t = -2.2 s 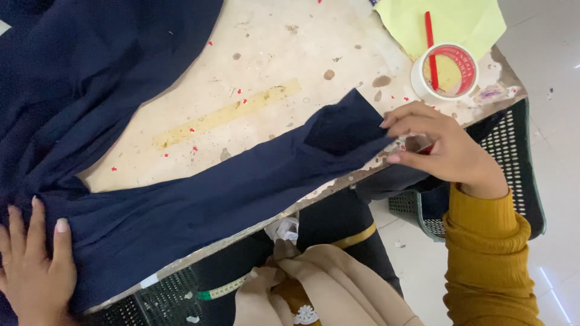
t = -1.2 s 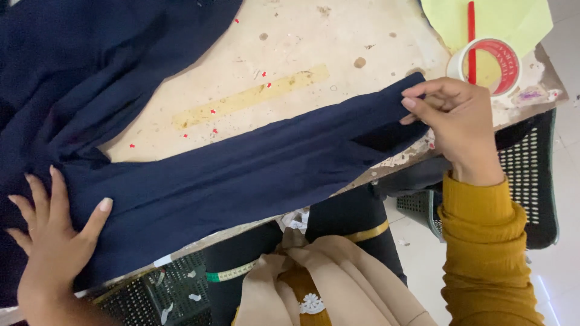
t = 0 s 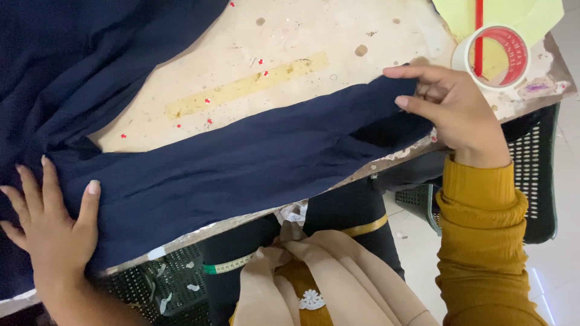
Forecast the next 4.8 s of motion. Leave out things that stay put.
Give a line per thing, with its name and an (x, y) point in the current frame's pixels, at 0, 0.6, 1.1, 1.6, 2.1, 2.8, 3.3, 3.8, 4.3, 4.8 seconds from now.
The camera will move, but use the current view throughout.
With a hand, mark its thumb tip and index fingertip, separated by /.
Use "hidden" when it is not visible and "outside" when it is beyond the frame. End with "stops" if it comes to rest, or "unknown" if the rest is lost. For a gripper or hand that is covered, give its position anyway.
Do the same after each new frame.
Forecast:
navy long-sleeved dress: (86, 109) (88, 110) (90, 109) (83, 118) (72, 111) (89, 100) (100, 95) (113, 90) (71, 92) outside
left hand: (95, 187)/(46, 159) (95, 187)/(45, 158) (94, 186)/(46, 157) (90, 214)/(79, 193) (171, 211)/(153, 174) (207, 213)/(160, 153) (386, 175)/(391, 95) (352, 180)/(359, 124) (177, 184)/(121, 122) (193, 58)/(132, 6)
right hand: (395, 101)/(389, 74) (418, 142)/(399, 68) (398, 108)/(396, 66) (410, 100)/(413, 62) (400, 104)/(394, 60) (438, 112)/(430, 92) (422, 121)/(423, 120) (406, 103)/(422, 85) (375, 93)/(384, 88) outside

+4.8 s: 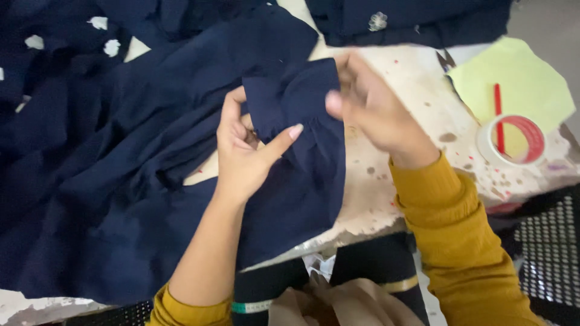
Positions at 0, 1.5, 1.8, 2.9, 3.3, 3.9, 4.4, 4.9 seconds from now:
navy long-sleeved dress: (154, 145) (166, 129) (162, 134) (163, 133) (163, 130) (167, 132) stops
left hand: (299, 130)/(265, 96) (291, 158)/(280, 119) (314, 171)/(280, 117) (307, 152)/(284, 114) (306, 145)/(279, 112) (297, 128)/(294, 130) (311, 141)/(297, 132) (314, 147)/(293, 117)
right hand: (325, 99)/(320, 67) (352, 92)/(349, 65) (353, 89)/(347, 66) (312, 126)/(313, 110) (329, 111)/(317, 116) (317, 108)/(316, 113) (314, 113)/(319, 117) (306, 128)/(306, 119)

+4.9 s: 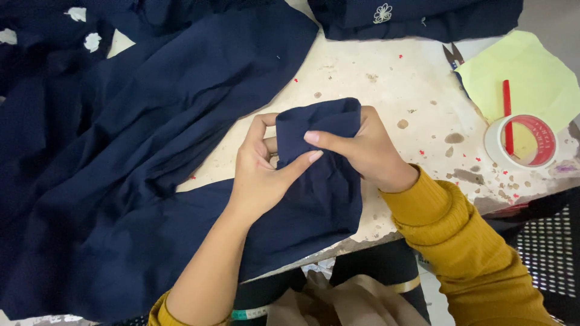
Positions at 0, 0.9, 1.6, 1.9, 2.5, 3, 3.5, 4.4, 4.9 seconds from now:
navy long-sleeved dress: (150, 145) (126, 175) (135, 170) (140, 169) (143, 164) (143, 157) (144, 159) (121, 175) (197, 133)
left hand: (316, 154)/(292, 120) (276, 176)/(286, 189) (275, 190)/(277, 205) (281, 189)/(277, 207) (309, 182)/(291, 179) (318, 177)/(286, 117) (317, 177)/(283, 118) outside (152, 284)/(128, 257)
right hand: (307, 134)/(307, 123) (351, 179)/(343, 199) (332, 206)/(356, 214) (356, 195)/(362, 209) (357, 205)/(350, 189) (361, 142)/(382, 123) (380, 134)/(393, 126) (336, 174)/(319, 172) (280, 189)/(260, 158)

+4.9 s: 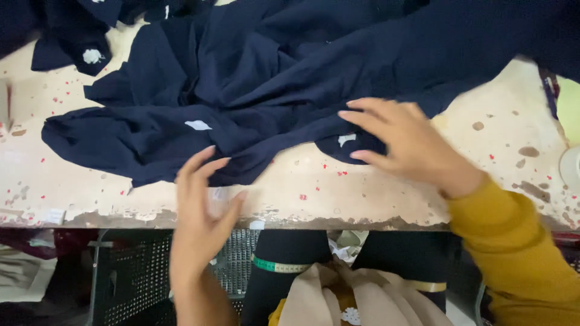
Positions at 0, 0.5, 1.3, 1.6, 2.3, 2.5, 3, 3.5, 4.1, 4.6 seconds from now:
navy long-sleeved dress: (299, 77) (344, 72) (358, 89) (364, 91) (361, 105) stops
left hand: (239, 191)/(226, 162) (249, 190)/(221, 155) (309, 141)/(315, 145) (353, 191)/(353, 172) (303, 157)/(306, 169) (344, 196)/(337, 193) (329, 198)/(332, 197) (313, 186)/(324, 175) (316, 193)/(322, 182) (309, 183)/(295, 160)
right hand: (358, 147)/(346, 114) (547, 40)/(535, 28) (433, 113)/(432, 91) (369, 186)/(373, 180) (374, 189)/(367, 189) (366, 184)/(359, 176) (337, 231)/(310, 229) (321, 247)/(297, 242) (348, 190)/(350, 186) (379, 164)/(378, 166)

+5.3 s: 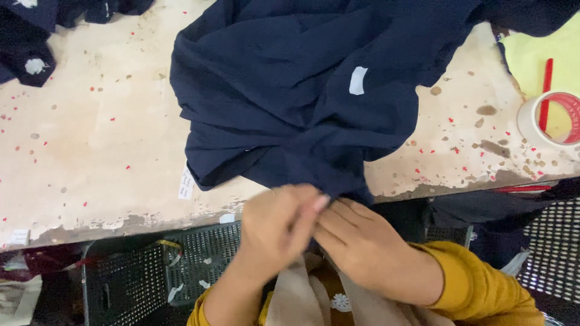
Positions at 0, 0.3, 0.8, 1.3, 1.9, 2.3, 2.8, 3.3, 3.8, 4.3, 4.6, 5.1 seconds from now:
navy long-sleeved dress: (308, 81) (307, 80) (308, 81) (307, 64) (310, 41) (305, 51) (341, 68) (336, 69) (330, 71) (343, 82) (327, 76) (320, 82)
left hand: (314, 208)/(321, 200) (392, 251)/(397, 252) (396, 235)/(403, 228) (319, 123)/(323, 94) (353, 188)/(359, 169) (161, 205)/(165, 186) (142, 177)/(136, 158) (164, 196)/(161, 170) (99, 214)/(97, 205) (32, 198)/(73, 171) (136, 191)/(137, 182) (157, 253)/(139, 176)
right hand: (326, 232)/(321, 228) (359, 232)/(356, 235) (430, 226)/(427, 215) (496, 226)/(511, 184) (368, 202)/(389, 208) (377, 99)/(363, 76) (465, 119)/(450, 103) (381, 67)/(375, 38) (388, 64)/(381, 38) stops

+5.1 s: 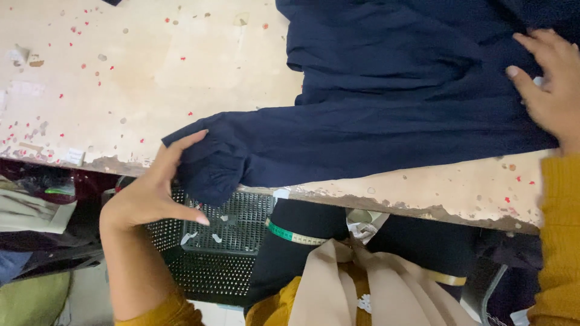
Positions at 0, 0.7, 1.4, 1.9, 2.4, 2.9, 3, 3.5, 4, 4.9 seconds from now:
navy long-sleeved dress: (435, 77) (430, 74) (431, 69) (429, 68) (449, 62) (461, 78) (500, 79) (571, 22) (552, 10) (553, 14)
left hand: (208, 218)/(204, 132) (209, 191)/(216, 151) (205, 193)/(220, 162) (184, 147)/(158, 172) (158, 150)/(150, 132) (186, 141)/(191, 96) (256, 121)/(290, 74) (479, 32)/outside (439, 47)/outside (457, 94)/(444, 10)
right hand: (511, 71)/(516, 38) (508, 72)/(515, 40) (511, 71)/(517, 39) (511, 70)/(516, 38) (535, 61)/(524, 36) (533, 48)/(548, 8) (455, 93)/(468, 21) (486, 40)/(482, 20) (515, 38)/(519, 83) (498, 43)/(506, 70)

